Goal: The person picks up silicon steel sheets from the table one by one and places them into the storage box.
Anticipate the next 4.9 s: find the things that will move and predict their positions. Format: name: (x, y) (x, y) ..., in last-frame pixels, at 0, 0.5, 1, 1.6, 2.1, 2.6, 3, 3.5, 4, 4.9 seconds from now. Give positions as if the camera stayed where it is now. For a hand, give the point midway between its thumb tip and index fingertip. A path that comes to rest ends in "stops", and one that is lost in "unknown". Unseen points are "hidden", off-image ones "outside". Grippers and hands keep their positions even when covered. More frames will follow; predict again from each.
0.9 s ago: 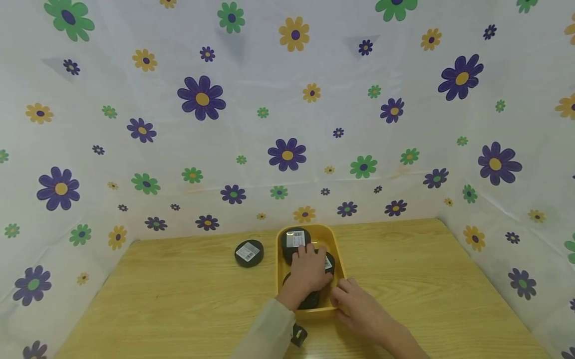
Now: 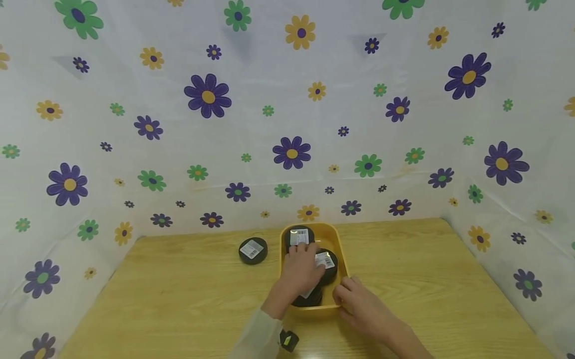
black round sheet with white label: (252, 250) (252, 250) (252, 250) (252, 250) (254, 249) (257, 247) (258, 247) (257, 248) (253, 257) (251, 275)
left hand: (310, 252) (291, 254) (265, 255) (255, 254) (250, 246) (253, 234) (255, 239) (252, 241) (247, 249) (246, 266)

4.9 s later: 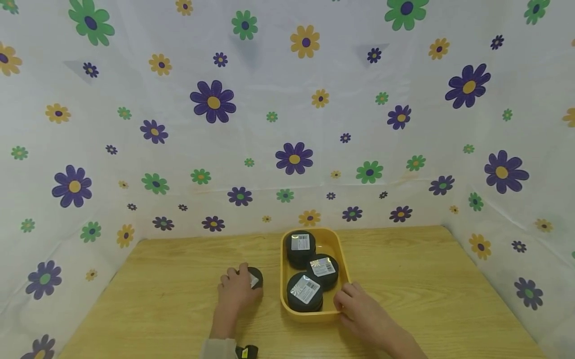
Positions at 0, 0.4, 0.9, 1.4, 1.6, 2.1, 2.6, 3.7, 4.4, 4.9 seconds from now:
black round sheet with white label: (252, 279) (252, 280) (254, 280) (255, 271) (257, 268) (267, 263) (289, 262) (317, 258) (324, 261) (325, 263)
left hand: (247, 270) (246, 272) (247, 271) (250, 263) (252, 260) (263, 256) (283, 254) (313, 250) (318, 254) (318, 254)

